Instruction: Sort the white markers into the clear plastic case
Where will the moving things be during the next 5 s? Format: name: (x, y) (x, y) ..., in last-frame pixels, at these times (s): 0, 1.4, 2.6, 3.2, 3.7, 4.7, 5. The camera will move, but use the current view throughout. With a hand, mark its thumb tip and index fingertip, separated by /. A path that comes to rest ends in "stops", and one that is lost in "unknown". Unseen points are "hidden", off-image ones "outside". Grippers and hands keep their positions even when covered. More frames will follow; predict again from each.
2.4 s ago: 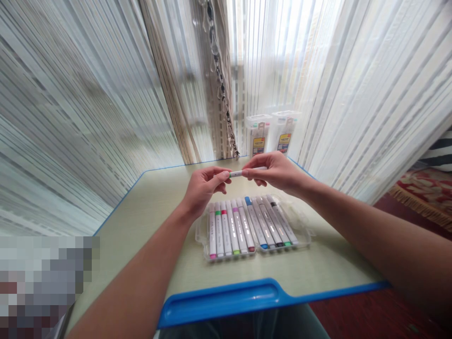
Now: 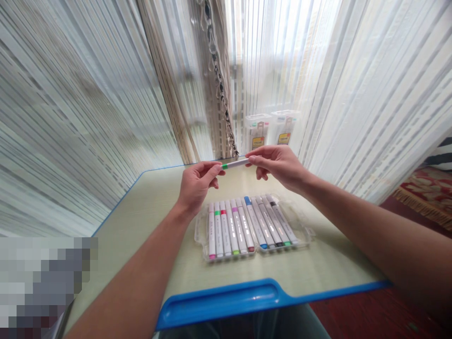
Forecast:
white marker with green band: (232, 165) (236, 160) (238, 161) (239, 170) (236, 174) (233, 159) (234, 161)
left hand: (225, 167)/(223, 166) (226, 169)/(224, 163) (226, 171)/(227, 161) (233, 175)/(228, 174) (238, 177)/(233, 177) (223, 165)/(224, 162) (224, 163)/(225, 164)
right hand: (246, 159)/(245, 159) (250, 152)/(249, 156) (253, 152)/(250, 153) (242, 164)/(244, 167) (236, 173)/(240, 174) (253, 155)/(251, 153) (251, 155)/(251, 157)

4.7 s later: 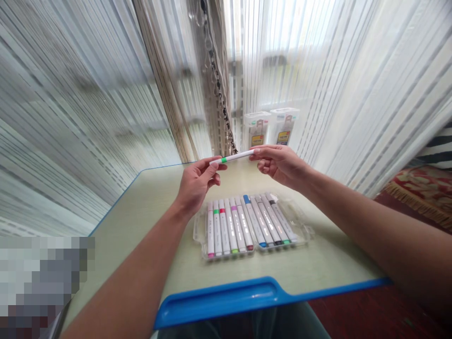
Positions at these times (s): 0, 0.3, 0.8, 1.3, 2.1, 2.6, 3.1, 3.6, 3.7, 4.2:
white marker with green band: (232, 157) (233, 159) (233, 169) (237, 174) (233, 166) (235, 160) (236, 156) (237, 158) (236, 159) (231, 164)
left hand: (223, 163)/(224, 160) (223, 161)/(225, 162) (234, 170)/(231, 171) (241, 177)/(239, 180) (227, 166)/(226, 172) (218, 163)/(223, 162) (222, 162)/(224, 156) (221, 164)/(222, 160) (221, 164)/(222, 161) (228, 168)/(225, 165)
right hand: (253, 154)/(251, 152) (251, 153)/(251, 155) (244, 165)/(246, 167) (237, 177)/(240, 176) (247, 153)/(249, 162) (252, 149)/(254, 156) (253, 150)/(254, 154) (252, 149)/(255, 154) (252, 149)/(255, 155) (249, 153)/(253, 159)

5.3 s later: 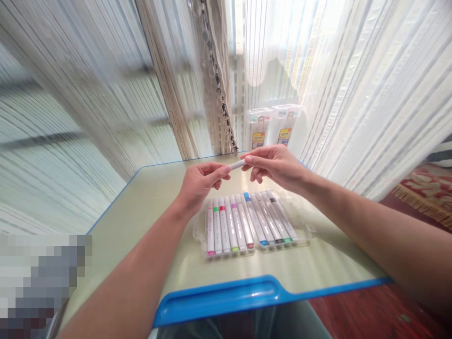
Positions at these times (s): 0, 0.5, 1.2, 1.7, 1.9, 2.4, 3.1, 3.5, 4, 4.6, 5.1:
white marker with green band: (232, 167) (227, 162) (235, 170) (237, 168) (235, 164) (232, 158) (234, 158) (234, 160) (236, 170) (229, 166) (223, 161)
left hand: (234, 169)/(232, 171) (227, 164)/(224, 165) (237, 168)/(236, 171) (235, 167)/(235, 170) (230, 162)/(229, 168) (213, 159)/(221, 159) (218, 160)/(223, 158) (227, 163)/(226, 163) (239, 171)/(235, 172) (231, 167)/(227, 168) (221, 159)/(218, 162)
right hand: (243, 161)/(241, 162) (247, 151)/(244, 154) (239, 169)/(243, 170) (241, 164)/(243, 169) (244, 157)/(244, 163) (252, 149)/(246, 153) (249, 151)/(250, 156) (246, 152)/(247, 158) (235, 170)/(237, 173) (240, 163)/(240, 163) (246, 154)/(241, 155)

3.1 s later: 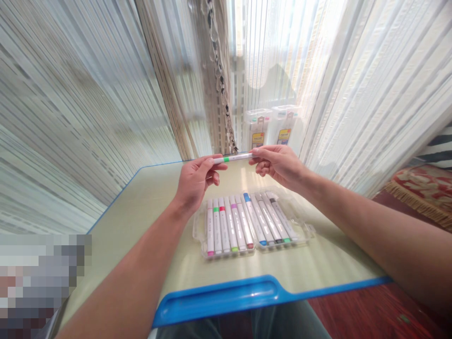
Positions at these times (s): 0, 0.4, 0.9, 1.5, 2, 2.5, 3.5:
white marker with green band: (234, 158) (234, 160) (237, 170) (229, 166) (223, 161) (224, 160) (233, 165)
left hand: (218, 160)/(223, 158) (227, 164)/(226, 163) (239, 171)/(235, 172) (231, 167)/(227, 168) (221, 159)/(218, 163) (222, 157)/(221, 154) (221, 156)/(234, 162)
right hand: (249, 151)/(250, 156) (246, 153)/(247, 159) (235, 170)/(237, 173) (241, 163)/(240, 163) (246, 154)/(241, 155) (241, 164)/(239, 163) (239, 175)/(239, 171)

